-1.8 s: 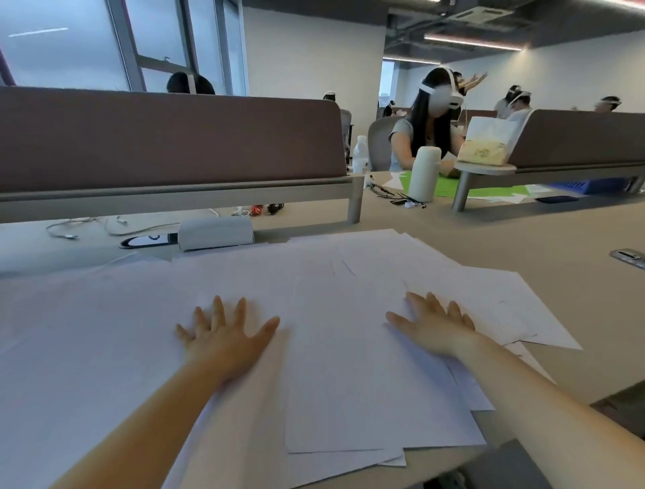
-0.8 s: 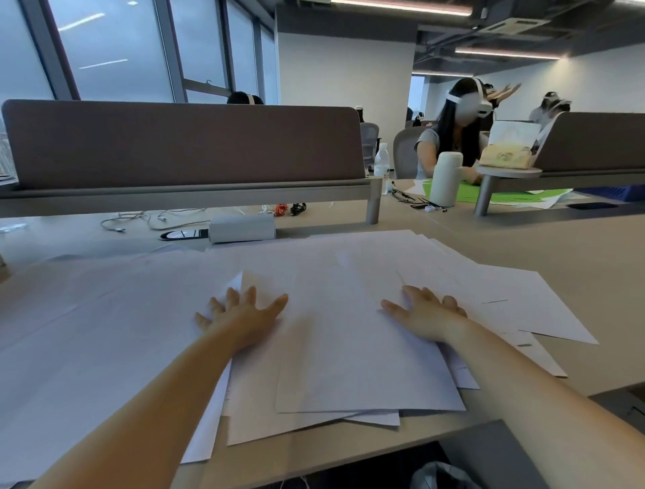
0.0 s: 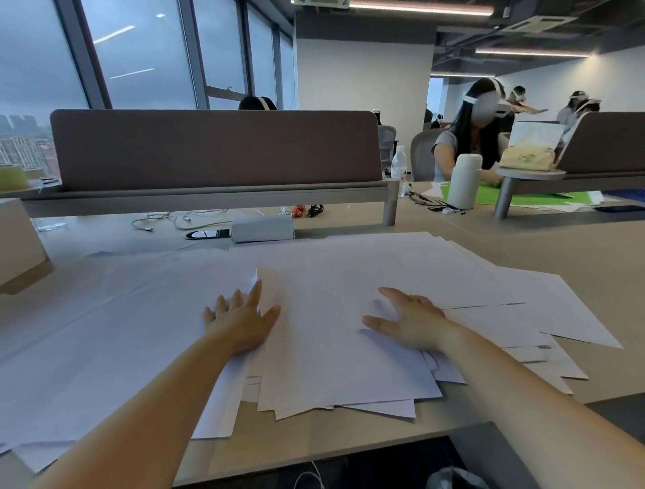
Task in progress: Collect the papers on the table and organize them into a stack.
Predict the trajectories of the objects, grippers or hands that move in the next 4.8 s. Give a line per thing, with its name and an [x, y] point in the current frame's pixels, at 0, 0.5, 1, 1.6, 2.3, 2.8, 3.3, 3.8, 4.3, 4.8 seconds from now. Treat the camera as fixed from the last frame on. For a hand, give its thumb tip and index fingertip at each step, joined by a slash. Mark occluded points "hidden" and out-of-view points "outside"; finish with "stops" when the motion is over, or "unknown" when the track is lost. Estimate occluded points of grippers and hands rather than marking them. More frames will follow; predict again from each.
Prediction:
stack of white paper sheets: [341, 331] [338, 325] [348, 323] [404, 314] [440, 317] [448, 317] [452, 317] [448, 300] [453, 293] [452, 286]
left hand: [275, 304]/[255, 278] [284, 299]/[261, 274] [303, 294]/[278, 260] [359, 284]/[329, 262] [385, 291]/[342, 268] [388, 293]/[344, 275] [396, 294]/[365, 275] [375, 291]/[356, 280] [363, 297]/[341, 279] [326, 292]/[305, 277]
right hand: [365, 317]/[380, 285] [372, 307]/[394, 284] [387, 299]/[406, 281] [452, 277]/[466, 277] [480, 296]/[507, 297] [481, 294]/[511, 293] [503, 281]/[507, 294] [505, 301]/[497, 292] [513, 301]/[504, 292] [528, 302]/[520, 297]

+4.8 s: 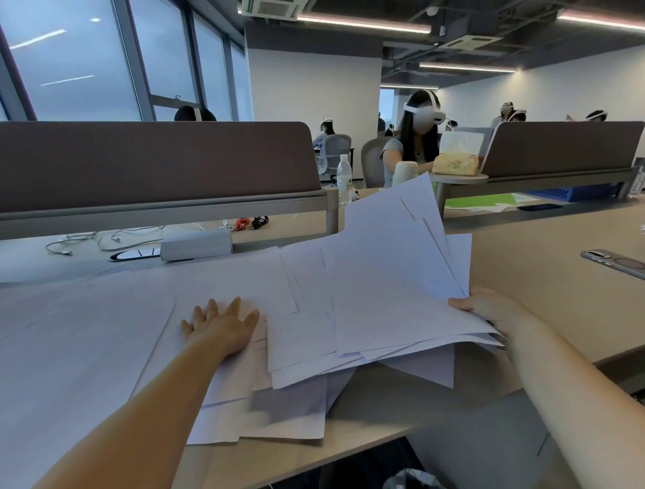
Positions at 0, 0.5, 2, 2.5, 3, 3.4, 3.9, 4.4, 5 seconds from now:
stack of white paper sheets: [383, 292] [391, 277] [327, 316] [313, 326] [289, 323] [284, 326] [268, 319] [276, 325] [286, 317]
left hand: [255, 310]/[235, 295] [272, 307]/[272, 300] [229, 293]/[227, 297] [230, 308]/[220, 318] [234, 312]/[221, 324] [219, 314]/[204, 327] [204, 317]/[202, 332] [196, 307]/[177, 314] [243, 315]/[217, 301]
right hand: [448, 303]/[443, 298] [476, 303]/[473, 303] [396, 309]/[389, 305] [363, 304]/[388, 284] [337, 314]/[361, 291] [351, 295]/[377, 290] [339, 276]/[347, 279] [347, 287]/[351, 294] [324, 289]/[333, 289]

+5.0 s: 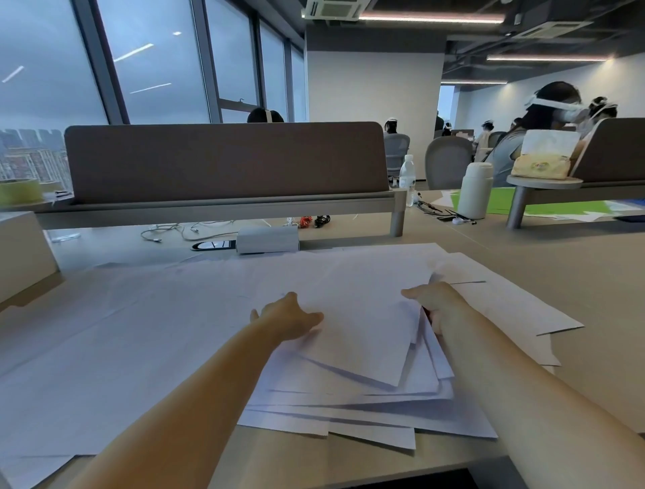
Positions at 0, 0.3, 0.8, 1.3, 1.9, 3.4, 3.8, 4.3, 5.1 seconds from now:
stack of white paper sheets: [358, 318] [363, 308] [370, 325] [371, 311] [372, 284] [358, 310] [367, 328] [359, 347] [345, 203]
left hand: [319, 311]/[292, 295] [308, 299]/[280, 286] [306, 303]/[283, 290] [296, 296]/[273, 287] [268, 277]/[274, 279] [265, 298]/[268, 296] [260, 295]/[262, 296] [301, 310]/[297, 294] [306, 175]/[294, 177]
right hand: [398, 292]/[405, 293] [414, 291]/[418, 274] [420, 307]/[415, 306] [420, 297]/[416, 284] [438, 267]/[437, 251] [435, 298]/[434, 304] [448, 292]/[441, 292] [398, 289]/[385, 290] [402, 177]/[401, 163]

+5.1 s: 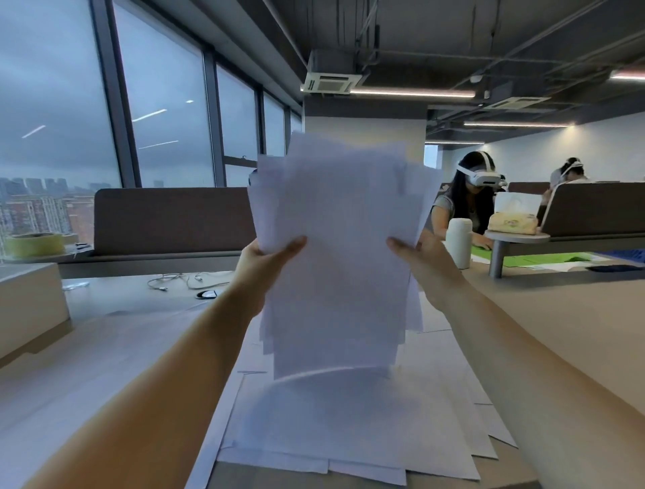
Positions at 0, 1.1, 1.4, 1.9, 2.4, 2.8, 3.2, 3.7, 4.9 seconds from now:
stack of white paper sheets: [341, 260] [340, 290] [347, 294] [419, 308] [351, 323] [296, 311] [300, 321] [313, 342] [314, 346]
left hand: [309, 239]/[299, 239] [295, 310]/[291, 302] [293, 311]/[289, 304] [293, 337]/[286, 342] [309, 350]/[311, 350] [269, 345]/[271, 337] [275, 348]/[279, 342] [301, 360]/[305, 355] [278, 365]/[280, 362]
right hand: [386, 239]/[385, 228] [381, 326]/[386, 314] [406, 321]/[399, 313] [458, 348]/[454, 342] [399, 339]/[390, 335] [365, 377]/[373, 348] [376, 345]/[378, 349] [340, 369]/[347, 364] [382, 344]/[391, 344]

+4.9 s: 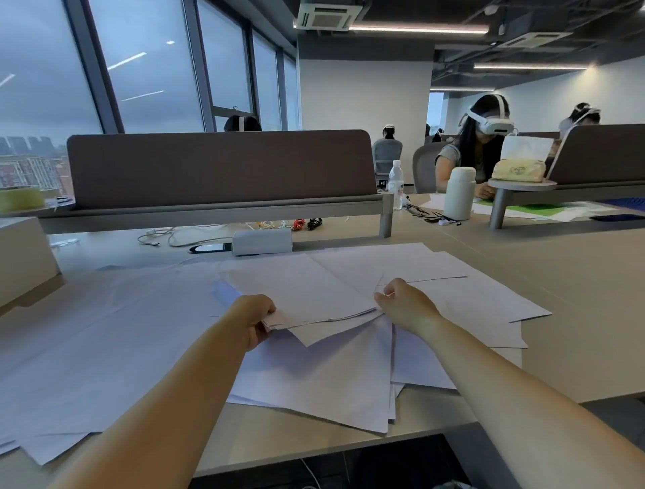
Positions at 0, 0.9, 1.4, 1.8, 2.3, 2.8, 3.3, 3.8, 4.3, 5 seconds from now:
stack of white paper sheets: [307, 294] [259, 297] [264, 313] [261, 315] [275, 309] [257, 311] [257, 340] [259, 329] [272, 326] [284, 270]
left hand: [271, 313]/[272, 309] [214, 320]/[217, 316] [210, 333]/[213, 332] [207, 333]/[212, 329] [232, 322]/[233, 319] [203, 324]/[200, 324] [195, 357]/[187, 358] [195, 334]/[184, 334] [206, 321]/[209, 317] [235, 277]/[236, 267]
right hand: [376, 292]/[386, 292] [336, 300]/[345, 295] [336, 299]/[332, 304] [330, 295]/[339, 302] [337, 283]/[346, 298] [331, 282]/[334, 289] [322, 329]/[329, 325] [342, 300]/[339, 309] [317, 294]/[328, 303] [340, 281]/[338, 260]

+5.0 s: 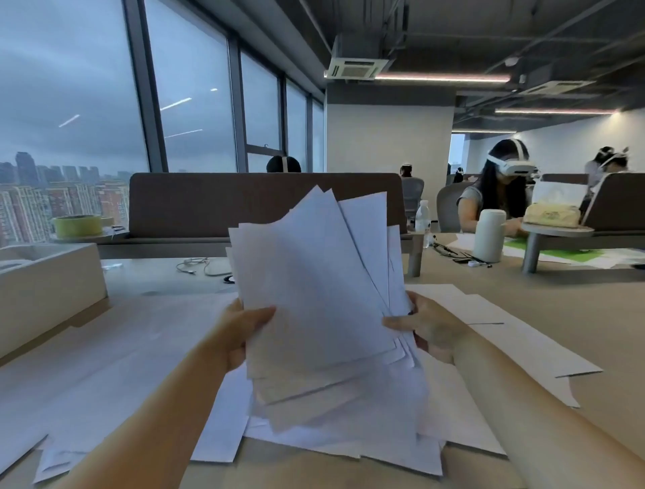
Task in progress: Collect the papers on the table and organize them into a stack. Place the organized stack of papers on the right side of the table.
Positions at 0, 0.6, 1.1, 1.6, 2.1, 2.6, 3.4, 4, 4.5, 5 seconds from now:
stack of white paper sheets: [324, 308] [351, 248] [353, 273] [351, 279] [358, 276] [442, 275] [621, 336] [599, 350] [613, 352] [602, 357]
left hand: [278, 311]/[280, 302] [316, 251]/[296, 239] [305, 212]/[280, 209] [288, 231]/[286, 229] [309, 314]/[305, 316] [390, 308]/[391, 300] [578, 383]/[548, 360] [518, 353]/[477, 344] [444, 331]/[422, 325] [320, 342]/[299, 326]
right hand: [380, 322]/[377, 301] [393, 240]/[402, 218] [389, 225]/[409, 212] [390, 251]/[401, 241] [398, 332]/[397, 316] [509, 326]/[501, 324] outside outside [585, 356]/[578, 346] [401, 336]/[427, 333]

